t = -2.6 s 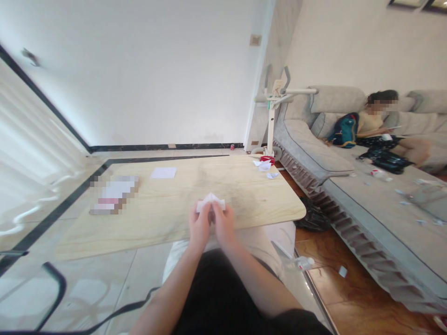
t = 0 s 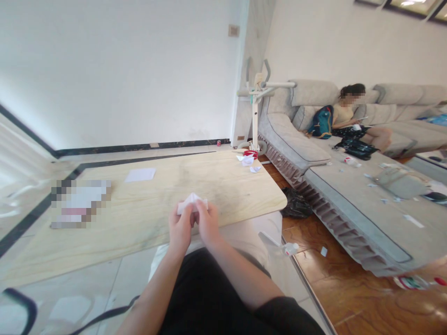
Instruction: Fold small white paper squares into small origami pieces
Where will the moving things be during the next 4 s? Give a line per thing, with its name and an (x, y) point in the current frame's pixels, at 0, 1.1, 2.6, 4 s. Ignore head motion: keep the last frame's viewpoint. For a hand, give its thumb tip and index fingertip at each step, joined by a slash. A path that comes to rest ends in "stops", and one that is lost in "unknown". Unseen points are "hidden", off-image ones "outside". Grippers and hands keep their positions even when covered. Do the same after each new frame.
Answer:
left hand: (193, 207)/(192, 211) (190, 207)/(190, 216) (188, 206)/(190, 212) (162, 197)/(168, 210)

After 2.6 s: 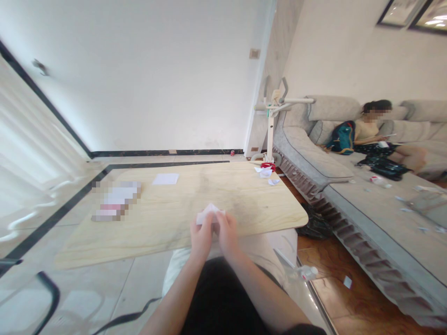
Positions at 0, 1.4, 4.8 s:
folded white origami paper: (210, 211) (213, 211) (229, 204)
left hand: (211, 213)/(213, 218) (190, 202)/(195, 215) unknown
right hand: (217, 212)/(214, 223) (219, 210)/(218, 225) (233, 204)/(235, 218)

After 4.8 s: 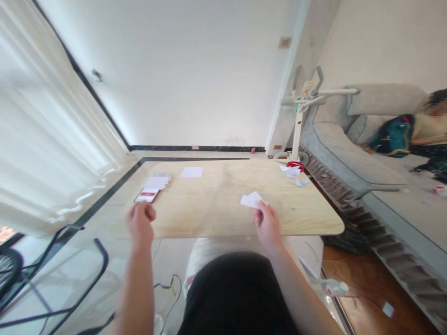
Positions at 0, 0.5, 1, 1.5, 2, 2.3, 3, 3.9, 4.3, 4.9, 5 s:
folded white origami paper: (254, 200) (241, 207) (248, 205) (235, 231) (206, 302) (226, 260) (235, 217) (233, 218) (234, 218) (235, 214) (234, 213)
right hand: (258, 201)/(259, 215) (247, 208)/(245, 222) (252, 206)/(251, 219) (238, 224)/(241, 245) (219, 306)/(221, 316) (231, 246)/(234, 264) (243, 213)/(243, 233) (240, 213)/(239, 214) (245, 212)/(245, 216) stops

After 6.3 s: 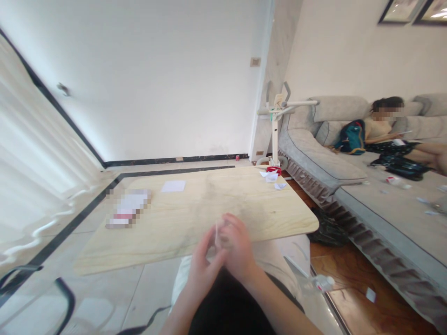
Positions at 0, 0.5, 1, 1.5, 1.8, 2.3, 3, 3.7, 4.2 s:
left hand: (223, 247)/(217, 227) (208, 234)/(212, 235) (206, 238)/(211, 236) (210, 237)/(215, 247) (208, 236)/(213, 251) (211, 235)/(215, 246) (211, 234)/(216, 250) (212, 234)/(218, 252) (213, 236)/(217, 254)
right hand: (220, 240)/(219, 233) (216, 244)/(212, 234) (215, 244)/(213, 239) (219, 240)/(218, 233) (218, 237)/(220, 233) (217, 236)/(220, 238) (219, 234)/(225, 244) (224, 232)/(228, 251) (225, 231)/(228, 252)

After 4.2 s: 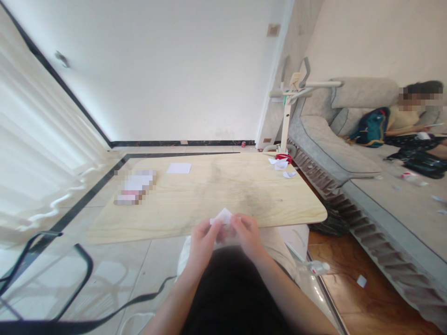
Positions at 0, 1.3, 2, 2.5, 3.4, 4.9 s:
left hand: (219, 219)/(222, 236) (218, 219)/(221, 239) (221, 220)/(223, 240) (221, 222)/(225, 241) (217, 220)/(222, 244) (222, 228)/(222, 250)
right hand: (232, 215)/(233, 235) (228, 218)/(232, 234) (225, 221)/(225, 239) (226, 220)/(231, 241) (233, 215)/(232, 238) (225, 225)/(228, 244)

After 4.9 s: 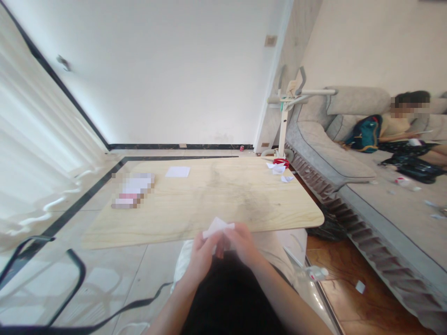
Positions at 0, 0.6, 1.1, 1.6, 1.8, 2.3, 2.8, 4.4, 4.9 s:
folded white origami paper: (217, 226) (221, 224) (222, 224) (223, 224) (221, 225) (218, 227) (218, 228) (219, 224) (202, 234)
left hand: (221, 232)/(220, 254) (217, 229)/(218, 254) (218, 229)/(216, 253) (220, 229)/(220, 253) (218, 229)/(219, 253) (220, 232)/(221, 253) (221, 230)/(221, 255) (217, 226)/(219, 250) (202, 234)/(205, 254)
right hand: (224, 229)/(226, 248) (227, 228)/(229, 246) (223, 229)/(222, 245) (225, 229)/(225, 246) (229, 221)/(230, 244) (230, 221)/(229, 245) (226, 223)/(227, 245) (231, 217)/(231, 242) (207, 236)/(212, 258)

